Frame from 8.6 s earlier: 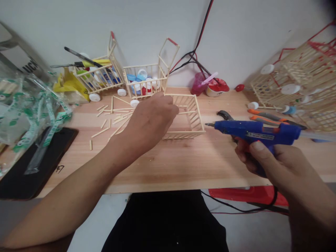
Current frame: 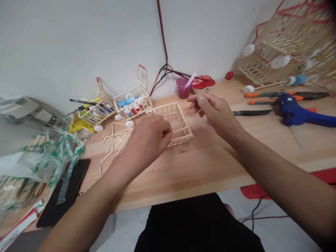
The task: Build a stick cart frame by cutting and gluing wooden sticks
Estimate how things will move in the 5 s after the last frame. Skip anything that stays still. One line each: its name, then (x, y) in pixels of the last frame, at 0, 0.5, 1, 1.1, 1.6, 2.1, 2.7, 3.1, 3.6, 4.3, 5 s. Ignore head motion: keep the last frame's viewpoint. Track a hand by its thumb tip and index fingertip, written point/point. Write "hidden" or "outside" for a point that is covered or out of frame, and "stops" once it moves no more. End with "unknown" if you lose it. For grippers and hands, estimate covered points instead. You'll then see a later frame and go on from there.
left hand: (167, 133)/(170, 139) (165, 133)/(170, 140) (165, 133)/(170, 139) (166, 133)/(170, 140) (168, 128)/(167, 135) (127, 125)/(133, 127) (127, 129)/(132, 133) (128, 130)/(132, 133) (127, 129)/(133, 130) (181, 152)/(177, 128) (184, 158)/(177, 132)
right hand: (197, 94)/(189, 104) (195, 95)/(188, 105) (194, 95)/(187, 106) (194, 95)/(187, 106) (197, 95)/(188, 104) (168, 135)/(167, 134) (164, 138)/(169, 139) (165, 137)/(170, 139) (170, 121)/(172, 121) (197, 101)/(193, 106) (197, 102)/(193, 106)

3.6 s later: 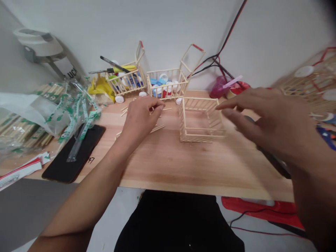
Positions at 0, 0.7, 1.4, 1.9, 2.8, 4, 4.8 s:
left hand: (162, 107)/(166, 110) (220, 148)/(223, 123) (213, 155)/(213, 128) unknown
right hand: (223, 113)/(219, 115) (250, 102)/(239, 107) (248, 104)/(239, 107) (250, 103)/(238, 108) (203, 155)/(204, 124) (192, 156)/(187, 129) (196, 156)/(192, 128)

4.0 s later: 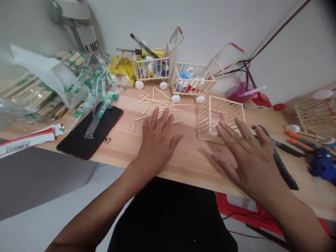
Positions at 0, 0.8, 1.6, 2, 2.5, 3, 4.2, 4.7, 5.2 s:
left hand: (182, 136)/(176, 116) (170, 133)/(172, 117) (174, 131)/(178, 114) (241, 154)/(246, 123) (238, 155)/(239, 129) (220, 131)/(227, 112) (214, 136)/(223, 116) (217, 138)/(227, 118) (177, 123)/(173, 126)
right hand: (214, 153)/(216, 126) (218, 154)/(223, 125) (250, 149)/(268, 117) (305, 108)/(278, 97) (293, 115)/(270, 103) (297, 119)/(275, 103) (228, 150)/(256, 123) (237, 151)/(257, 121) (296, 126)/(284, 107)

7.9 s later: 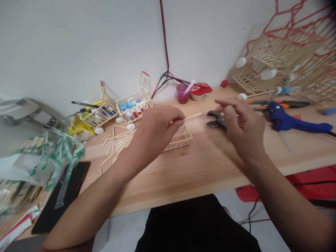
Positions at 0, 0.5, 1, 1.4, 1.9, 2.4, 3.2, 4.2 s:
thin wooden stick: (189, 118) (206, 131) (205, 138) (206, 136) (202, 137) stops
left hand: (181, 120)/(183, 125) (189, 128)/(193, 134) (189, 130)/(192, 137) (178, 124)/(182, 131) (174, 131)/(173, 137) (175, 132)/(173, 138) (172, 132)/(170, 142) (174, 132)/(172, 141)
right hand: (227, 108)/(214, 102) (221, 128)/(216, 129) (217, 142)/(218, 142) (211, 146)/(212, 151) (209, 145)/(212, 151) stops

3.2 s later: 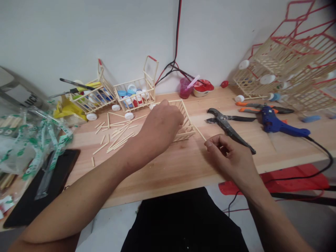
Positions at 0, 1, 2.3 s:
right hand: (207, 144)/(208, 149) (209, 141)/(211, 147) (212, 138)/(213, 142)

